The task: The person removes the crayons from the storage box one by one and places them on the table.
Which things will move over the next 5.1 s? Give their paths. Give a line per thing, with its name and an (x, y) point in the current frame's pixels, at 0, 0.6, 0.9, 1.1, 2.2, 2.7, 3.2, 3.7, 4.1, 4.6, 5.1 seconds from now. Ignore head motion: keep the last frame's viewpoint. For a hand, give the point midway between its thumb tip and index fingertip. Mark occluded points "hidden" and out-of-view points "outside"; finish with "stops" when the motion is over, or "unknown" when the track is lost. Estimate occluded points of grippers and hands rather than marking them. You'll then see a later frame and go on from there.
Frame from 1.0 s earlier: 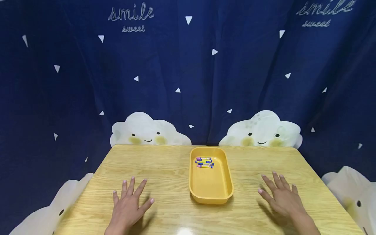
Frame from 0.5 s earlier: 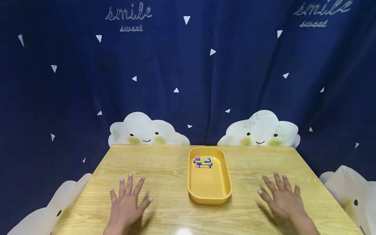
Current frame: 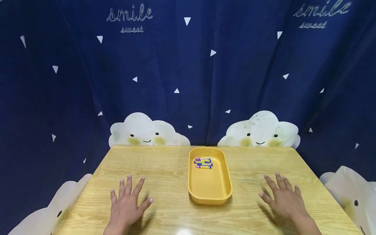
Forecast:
left hand: (150, 188) (152, 196) (160, 193) (164, 191) (191, 185) (195, 186) stops
right hand: (264, 185) (266, 188) (261, 182) (258, 177) (227, 161) (219, 158) (211, 158) (205, 161) (205, 165) stops

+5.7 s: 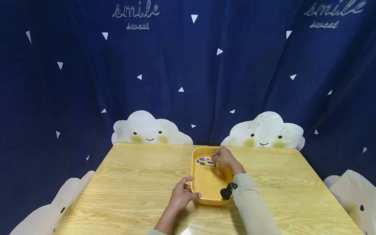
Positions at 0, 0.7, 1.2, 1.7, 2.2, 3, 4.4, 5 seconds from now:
pink crayon: (214, 159) (231, 156) (241, 163) (244, 172) stops
right hand: (213, 159) (233, 156) (242, 164) (246, 172) (246, 170) (225, 152) (210, 165) (210, 167)

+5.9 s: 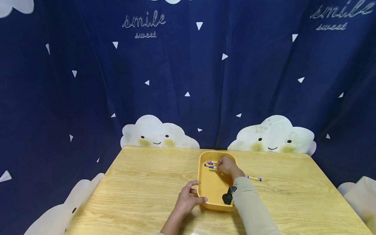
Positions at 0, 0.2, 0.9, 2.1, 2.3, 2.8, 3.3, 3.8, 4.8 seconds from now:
blue crayon: (216, 168) (216, 163) (221, 160) (250, 177) (252, 179) (254, 183) stops
right hand: (219, 168) (219, 165) (224, 161) (253, 177) (254, 181) (256, 184) (249, 168) (229, 159) (215, 165)

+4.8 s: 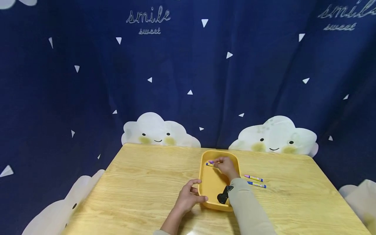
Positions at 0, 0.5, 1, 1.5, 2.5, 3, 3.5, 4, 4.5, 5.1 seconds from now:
yellow crayon: (213, 165) (213, 166) (213, 168) (213, 168) (217, 160) (231, 163) (246, 168) (255, 175) (256, 180) (257, 181)
right hand: (216, 164) (217, 167) (216, 168) (217, 168) (221, 161) (235, 163) (250, 168) (260, 177) (260, 180) (255, 170)

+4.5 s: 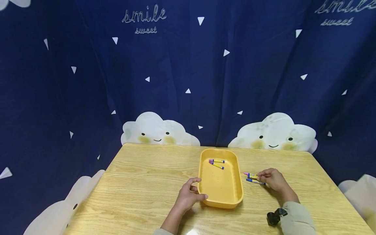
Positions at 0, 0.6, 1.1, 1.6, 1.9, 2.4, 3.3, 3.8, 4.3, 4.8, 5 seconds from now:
purple crayon: (217, 165) (217, 165) (217, 165) (217, 165) (217, 165) (217, 166) (213, 167) (214, 165) (217, 161) (230, 160) (237, 161)
right hand: (259, 178) (254, 167) (236, 155) (221, 154) (218, 157) (218, 163) (216, 168) (217, 166) (220, 162) (233, 161) (240, 162)

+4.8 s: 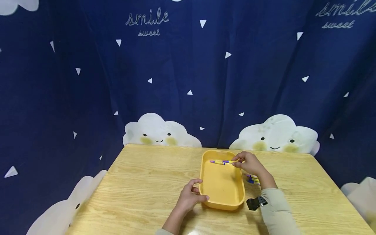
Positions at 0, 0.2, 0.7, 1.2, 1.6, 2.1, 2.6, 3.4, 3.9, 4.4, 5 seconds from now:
purple crayon: (231, 161) (238, 163) (251, 166) (255, 171) (255, 174) stops
right hand: (234, 163) (241, 164) (254, 168) (257, 173) (257, 174) (255, 165) (239, 156) (221, 158) (217, 162) (217, 164) (218, 166)

